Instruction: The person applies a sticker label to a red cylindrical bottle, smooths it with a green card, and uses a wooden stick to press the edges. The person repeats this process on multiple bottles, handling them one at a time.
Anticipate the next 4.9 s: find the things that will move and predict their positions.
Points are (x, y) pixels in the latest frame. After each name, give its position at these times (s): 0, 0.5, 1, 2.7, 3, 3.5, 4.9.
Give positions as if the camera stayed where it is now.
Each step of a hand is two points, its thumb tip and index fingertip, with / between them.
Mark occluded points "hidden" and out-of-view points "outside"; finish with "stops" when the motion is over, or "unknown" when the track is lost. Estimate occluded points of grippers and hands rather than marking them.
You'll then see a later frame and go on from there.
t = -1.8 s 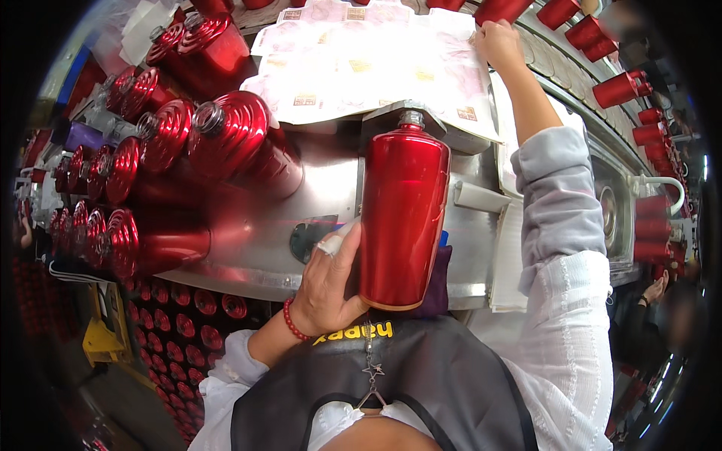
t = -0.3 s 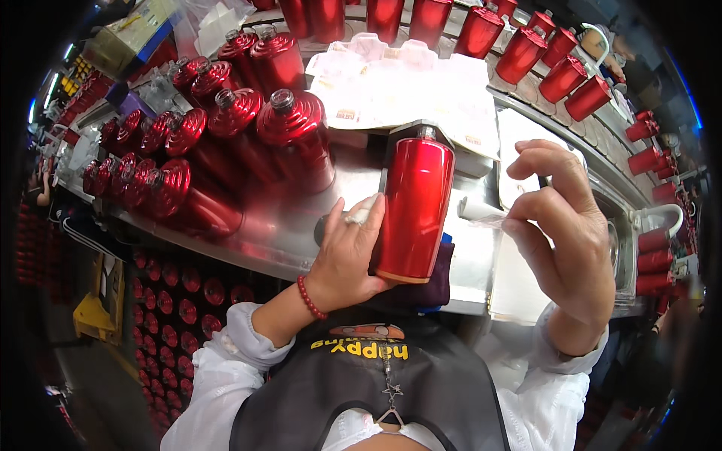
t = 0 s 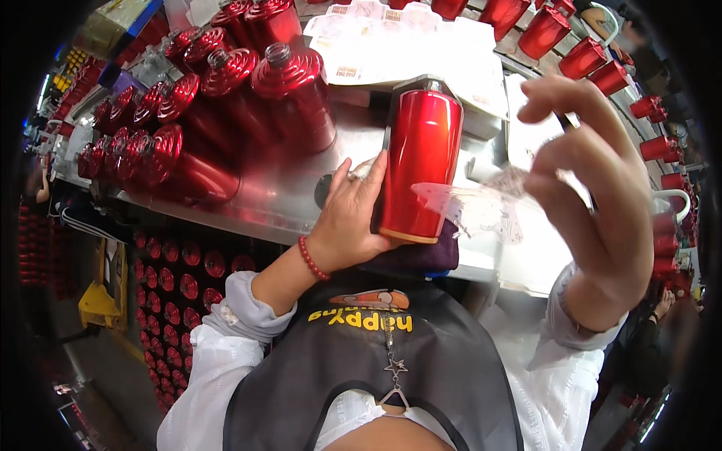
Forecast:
clear label with gold square seal: (474, 205) (430, 169) (425, 167) (424, 167) stops
left hand: (408, 239)/(384, 151) (418, 214)/(423, 151) (413, 206)/(424, 144) (415, 200)/(420, 133) (415, 189)/(423, 131) (406, 208)/(420, 130) (405, 212)/(409, 117)
right hand: (541, 177)/(551, 177) (453, 118)/(450, 101) (428, 199)/(434, 147) (430, 204)/(434, 146) (428, 199)/(433, 142) (431, 213)/(447, 142) (443, 159)/(446, 139)

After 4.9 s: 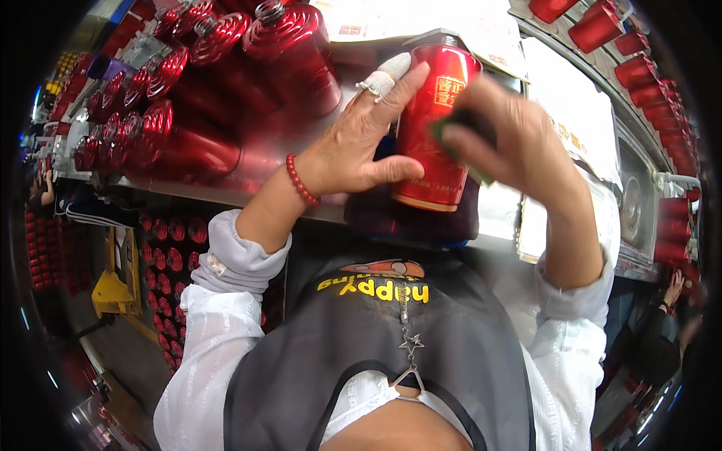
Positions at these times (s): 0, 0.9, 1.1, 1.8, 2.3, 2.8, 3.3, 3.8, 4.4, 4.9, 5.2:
clear label with gold square seal: (440, 126) (446, 129) (446, 129) (446, 129) (446, 129) (446, 129) (446, 129) (446, 129) (442, 129) (449, 133) (464, 152)
dark green speckled card: hidden (321, 151) (417, 105) (403, 137) (410, 115) (387, 114) (372, 123) (363, 131) (344, 129) stops
dark green card: (465, 141) (463, 220) (473, 121) (470, 164) (468, 148) (476, 146) (469, 166) (460, 193) (443, 209) (504, 149) (471, 102)
left hand: (424, 176)/(428, 74) (331, 153)/(318, 132) (427, 99)/(429, 74) (408, 130)/(404, 106) (420, 104)/(416, 79) (390, 101)/(392, 83) (369, 110)/(372, 93) (362, 113)/(366, 105) (410, 208)/(392, 129) (424, 201)/(402, 121) (423, 200)/(392, 114)
right hand: (466, 120)/(469, 99) (453, 190)/(461, 180) (473, 101)/(476, 97) (469, 147)/(471, 140) (472, 129)/(474, 124) (478, 127)/(475, 125) (473, 148)/(467, 144) (450, 208)/(464, 198) (443, 222)/(450, 202) (481, 149)/(493, 143) (462, 108)/(472, 97)

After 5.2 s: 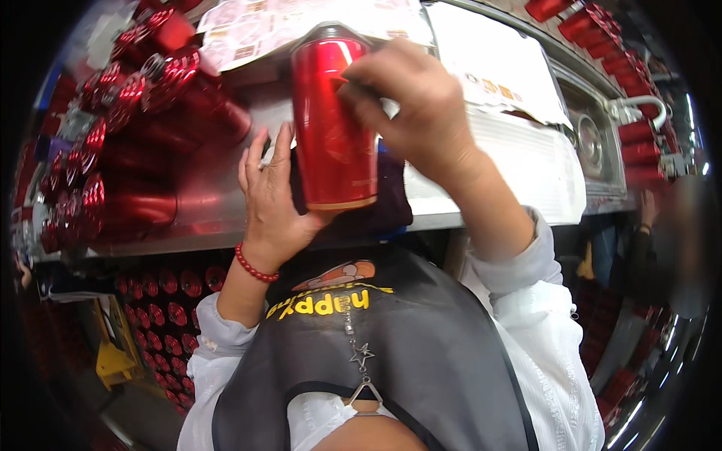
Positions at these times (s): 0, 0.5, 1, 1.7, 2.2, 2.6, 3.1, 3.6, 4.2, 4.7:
red cylindrical bottle: (335, 122) (330, 125) (324, 129) (308, 143) (307, 142) (317, 134) (339, 133) (331, 123) stops
label with large gold characters and green emblem: (493, 88) (493, 88) (502, 71) (521, 63) (533, 61) (535, 23) (470, 42) outside (334, 122) (326, 112)
left hand: (346, 200)/(291, 126) (345, 206)/(288, 128) (343, 210)/(280, 136) (326, 220)/(266, 150) (328, 219)/(266, 150) (337, 215)/(275, 141) (343, 214)/(295, 131) (349, 200)/(287, 116) (323, 213)/(294, 123) (340, 184)/(331, 108)
right hand: (349, 97)/(354, 83) (529, 109)/(511, 91) (529, 82)/(517, 73) (536, 72)/(550, 84) (551, 63)/(555, 64) (544, 15)/(547, 12) (473, 31)/(476, 31) (483, 13)/(501, 8) (345, 70)/(361, 58) (360, 38)/(355, 25)

